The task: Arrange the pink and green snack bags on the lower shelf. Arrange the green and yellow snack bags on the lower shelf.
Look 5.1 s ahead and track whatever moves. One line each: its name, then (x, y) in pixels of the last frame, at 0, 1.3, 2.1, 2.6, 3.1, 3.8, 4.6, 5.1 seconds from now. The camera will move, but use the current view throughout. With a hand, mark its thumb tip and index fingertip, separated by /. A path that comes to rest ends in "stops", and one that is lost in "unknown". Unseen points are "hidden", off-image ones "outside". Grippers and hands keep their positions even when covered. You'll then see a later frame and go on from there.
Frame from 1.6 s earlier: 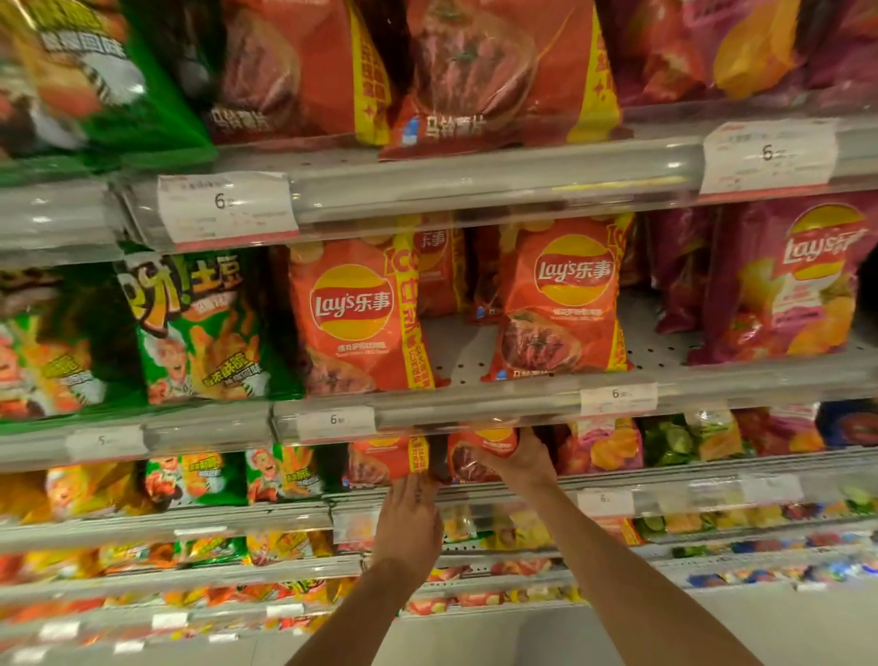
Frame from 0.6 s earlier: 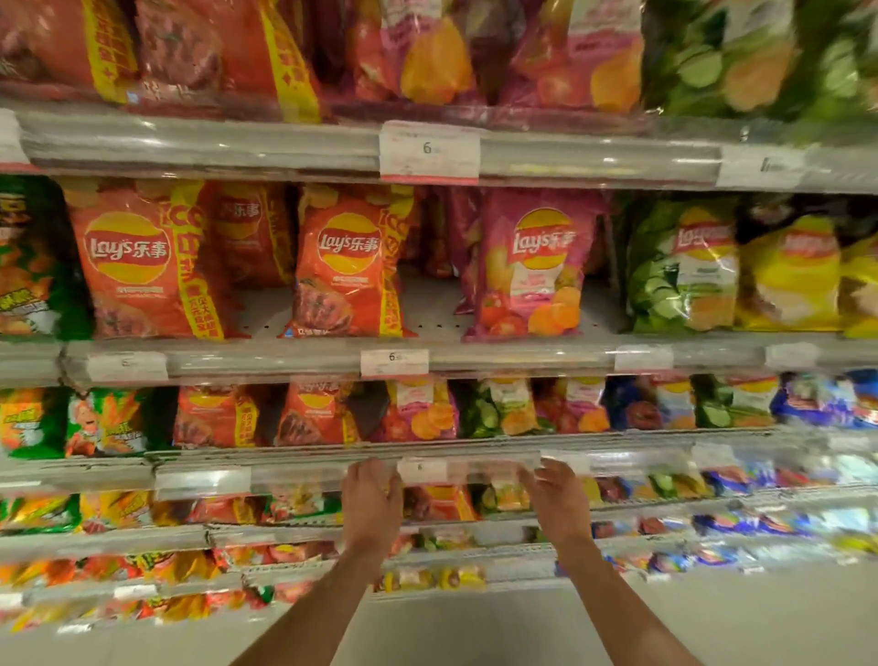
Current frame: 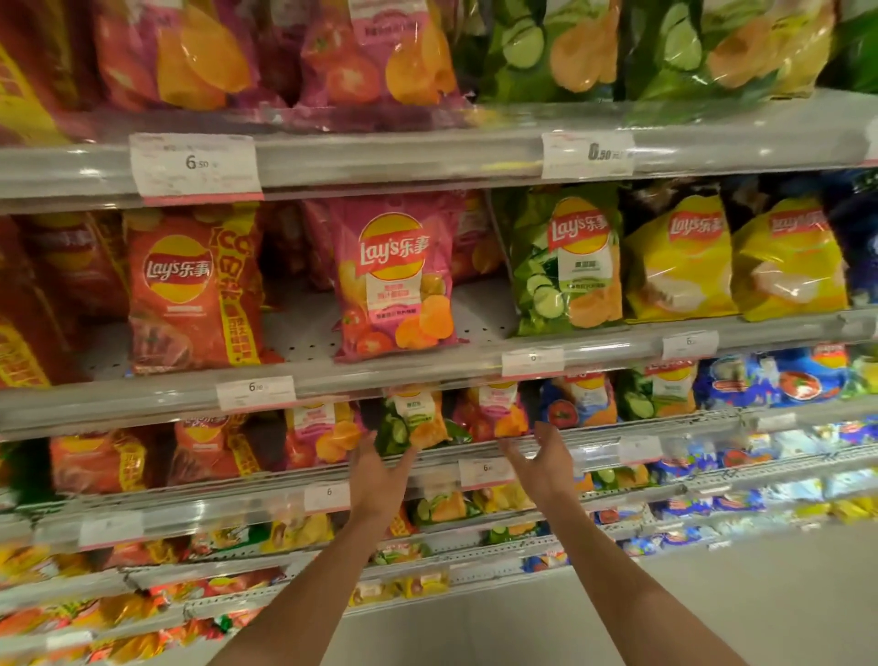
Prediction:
pink Lay's tomato chip bag: (491, 412) (512, 416) (621, 436) (558, 442) (433, 427) (396, 430) stops
green Lay's cucumber chip bag: (416, 420) (413, 424) (505, 413) (490, 417) (506, 413) stops
left hand: (417, 445)/(380, 435) (429, 418)/(388, 412) (522, 412)/(483, 405) (494, 437)/(462, 422) (355, 480)/(349, 465) (356, 478)/(342, 447) (441, 457)/(440, 450) (590, 423)/(553, 411)
right hand: (500, 439)/(530, 426) (503, 411)/(542, 380) (599, 469)/(640, 442) (545, 473)/(576, 438) (421, 427)/(461, 406) (378, 434)/(400, 424) (486, 440)/(493, 427) (684, 417)/(697, 416)

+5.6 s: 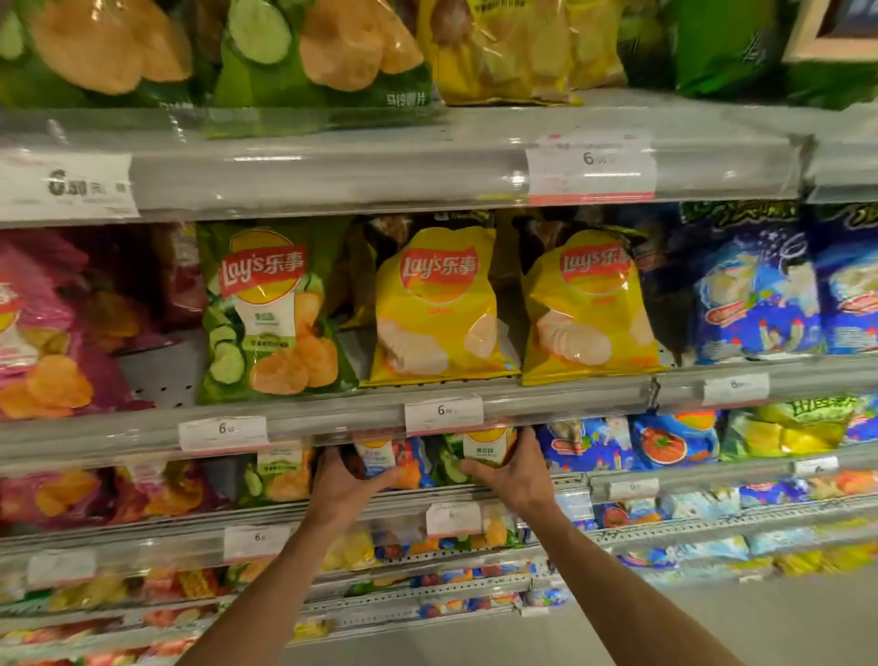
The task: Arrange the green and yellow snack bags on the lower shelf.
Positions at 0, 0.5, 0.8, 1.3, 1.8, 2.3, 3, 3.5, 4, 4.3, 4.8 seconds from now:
green Lay's cucumber chip bag: (475, 455) (471, 456) (468, 456) (520, 459) (623, 494) (626, 512) (454, 498) (383, 464) (373, 463) (370, 465) (381, 465)
dark blue Lay's chip bag with white label: (388, 461) (386, 463) (383, 462) (407, 459) (469, 450) (494, 446) (492, 454) stops
left hand: (398, 470)/(355, 441) (407, 461)/(385, 454) (401, 462)/(379, 455) (423, 451)/(382, 447) (486, 443)/(410, 440) (520, 455)/(453, 446) (376, 512)/(362, 498) (309, 535)/(305, 491) (310, 535)/(302, 487) (318, 528)/(306, 491) (394, 538)/(371, 515)
right hand: (459, 465)/(508, 430) (455, 457)/(504, 428) (458, 451)/(497, 430) (504, 474)/(545, 448) (601, 539)/(643, 512) (608, 557)/(649, 527) (439, 546)/(480, 497) (368, 460)/(414, 432) (356, 468)/(412, 432) (358, 473)/(415, 455) (492, 511)/(510, 494)

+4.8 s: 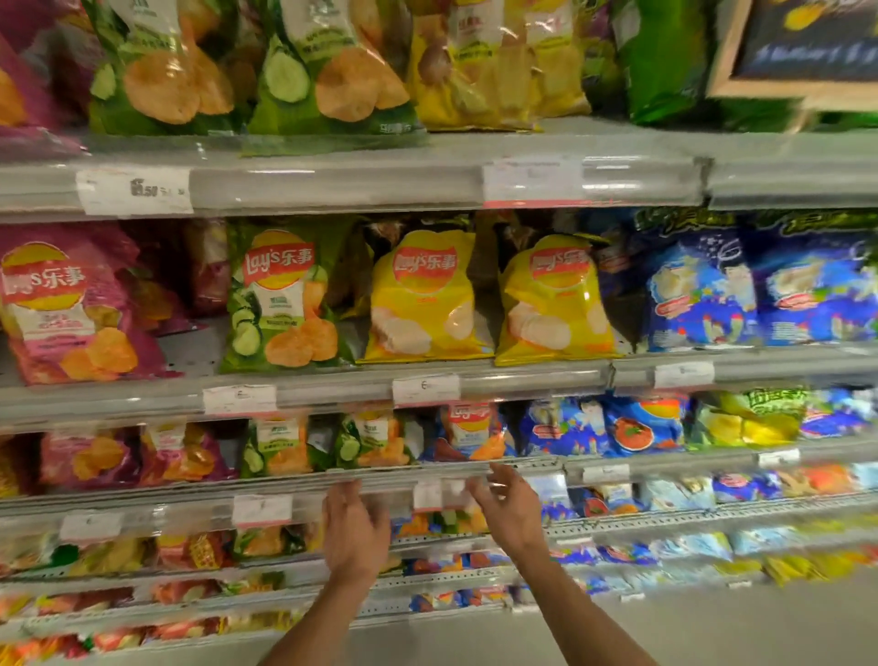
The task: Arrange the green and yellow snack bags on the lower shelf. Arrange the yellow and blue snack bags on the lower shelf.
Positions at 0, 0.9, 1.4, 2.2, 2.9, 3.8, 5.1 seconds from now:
bright blue Lay's chip bag with black top: (645, 424) (645, 424) (637, 426) (679, 441) (682, 459) (773, 471) (563, 433)
blue Lonely God snack bag: (564, 427) (564, 427) (576, 428) (591, 429) (596, 421) (653, 422) (653, 426)
left hand: (382, 504)/(363, 485) (573, 433)/(516, 412) (584, 432)/(550, 424) (600, 431)/(561, 413) (595, 439)/(592, 431) (663, 434)/(621, 412) (523, 469)/(506, 421)
right hand: (469, 480)/(487, 469) (655, 442)/(681, 431) (630, 433)/(653, 410) (675, 461)/(698, 437) (694, 490)/(709, 455) (760, 505)/(798, 488) (557, 438)/(582, 422)

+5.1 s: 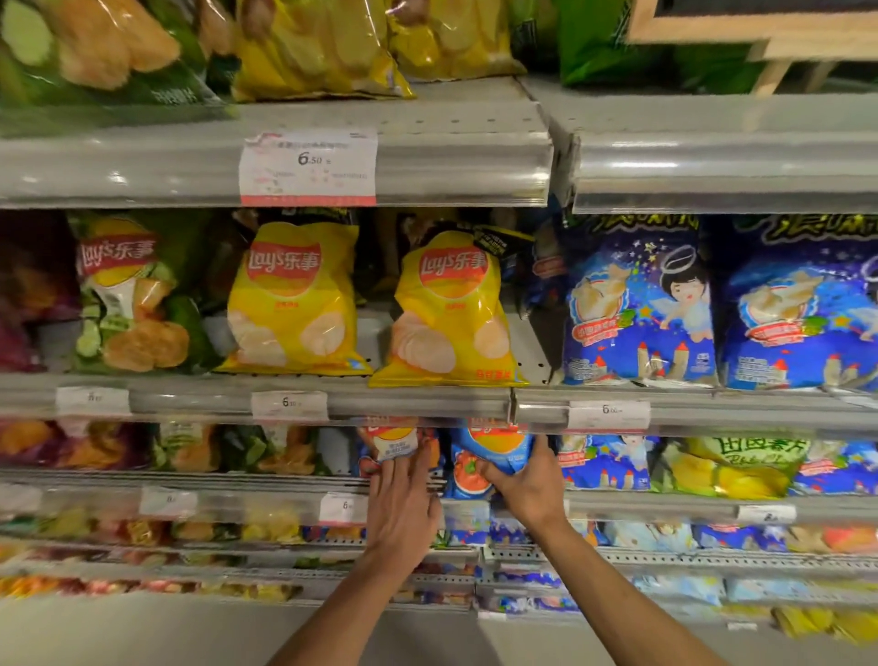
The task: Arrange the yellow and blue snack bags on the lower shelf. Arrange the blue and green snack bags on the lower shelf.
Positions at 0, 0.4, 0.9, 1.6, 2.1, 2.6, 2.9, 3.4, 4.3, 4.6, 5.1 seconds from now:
bright blue Lay's chip bag with black top: (488, 459) (505, 459) (475, 448) (458, 450) stops
blue Lonely God snack bag: (837, 467) (837, 467) (837, 467) (837, 467) (837, 467) (837, 467) (837, 467) (835, 464) (859, 469) outside outside
green durian potato chip bag: (727, 467) (727, 467) (727, 467) (727, 467) (727, 467) (727, 467) (727, 467) (726, 464) (732, 462) (799, 464) (860, 465)
left hand: (435, 495)/(424, 438) (431, 489)/(408, 454) (413, 487)/(394, 466) (417, 494)/(396, 469) (511, 540)/(486, 521) (727, 534)/(687, 508) (766, 491)/(700, 463) (776, 469)/(663, 424) (742, 454)/(699, 455) (820, 451)/(757, 462) outside/(806, 464)
right hand: (477, 465)/(516, 447) (489, 467)/(532, 449) (467, 433)/(496, 459) (445, 460)/(488, 442) (567, 528)/(566, 504) (850, 542)/(868, 553) outside (853, 470)/outside (870, 472)/outside outside outside

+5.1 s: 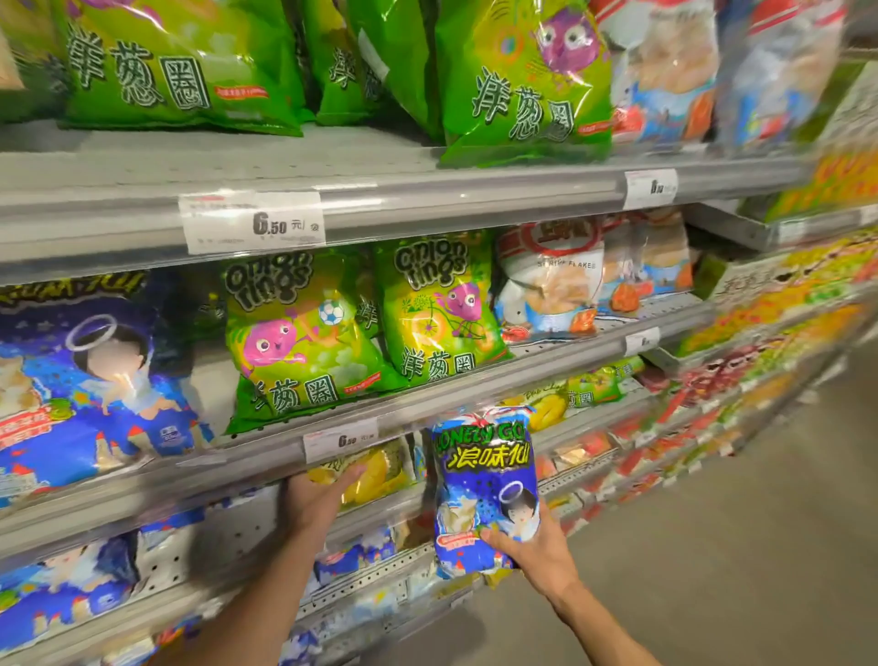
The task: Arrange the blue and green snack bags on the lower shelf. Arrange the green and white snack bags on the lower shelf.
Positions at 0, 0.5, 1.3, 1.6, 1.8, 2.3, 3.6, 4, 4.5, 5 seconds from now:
blue Lonely God snack bag: (484, 490) (312, 550) (193, 543) (206, 537) stops
green durian potato chip bag: (546, 408) (546, 408) (546, 408) (546, 408) (546, 408) (546, 408) (545, 405) (617, 402) (644, 418) (592, 438)
white shrimp flakes bag: (462, 437) (462, 437) (462, 437) (462, 437) (462, 437) (462, 437) (462, 436) (510, 418) (542, 406) hidden
left hand: (368, 463)/(330, 487) (229, 566)/(213, 563) (166, 639)/(151, 591) (182, 622)/(163, 585) (184, 600)/(179, 588) (406, 521)/(406, 523) (469, 433)/(429, 423) (509, 405)/(489, 423) (545, 400)/(530, 407) (509, 446)/(480, 436)
right hand: (481, 541)/(505, 501) (308, 606)/(340, 537) (171, 553)/(221, 490) (186, 556)/(244, 492) (217, 562)/(259, 504) (471, 488)/(478, 481) (541, 398)/(550, 388) (611, 416)/(616, 400) (639, 449)/(647, 426) (595, 473)/(594, 443)

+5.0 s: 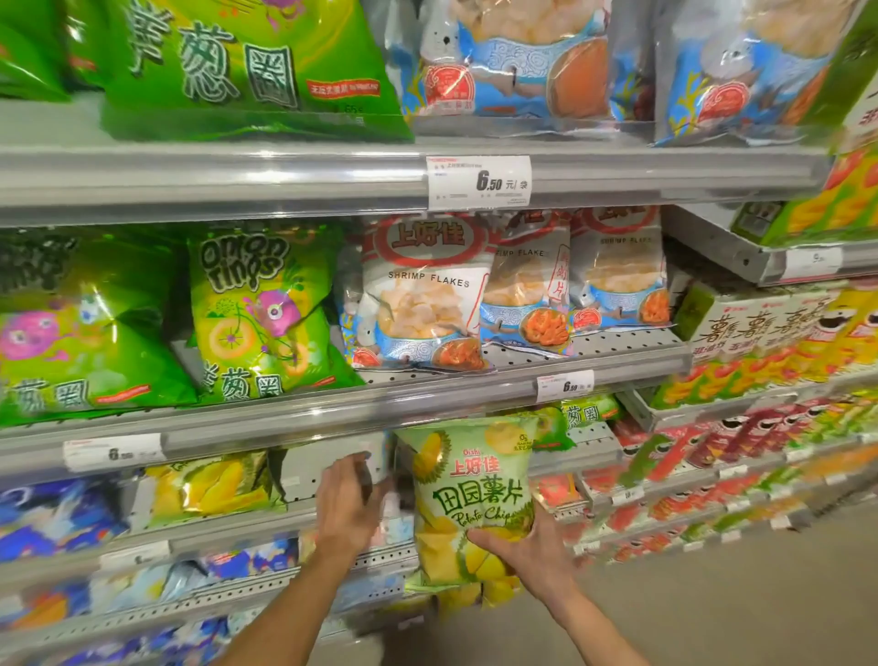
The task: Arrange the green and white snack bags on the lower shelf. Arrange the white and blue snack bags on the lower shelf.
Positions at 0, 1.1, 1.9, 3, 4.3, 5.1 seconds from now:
green durian potato chip bag: (471, 497) (314, 469) (319, 452) stops
orange tomato snack bag: (344, 538) (344, 538) (344, 538) (335, 527) (413, 524) (398, 528)
light blue corn sticks bag: (419, 524) (419, 524) (419, 524) (402, 514) (489, 539) (340, 545)
left hand: (393, 482)/(368, 464) (268, 559)/(259, 503) (308, 621)/(289, 584) (343, 527)/(309, 512) (417, 523)/(410, 511) (251, 621)/(245, 581)
right hand: (468, 540)/(489, 501) (316, 467)/(364, 436) (428, 566)/(433, 566) (390, 512)/(421, 518) (475, 573)/(495, 554) (331, 549)/(352, 526)

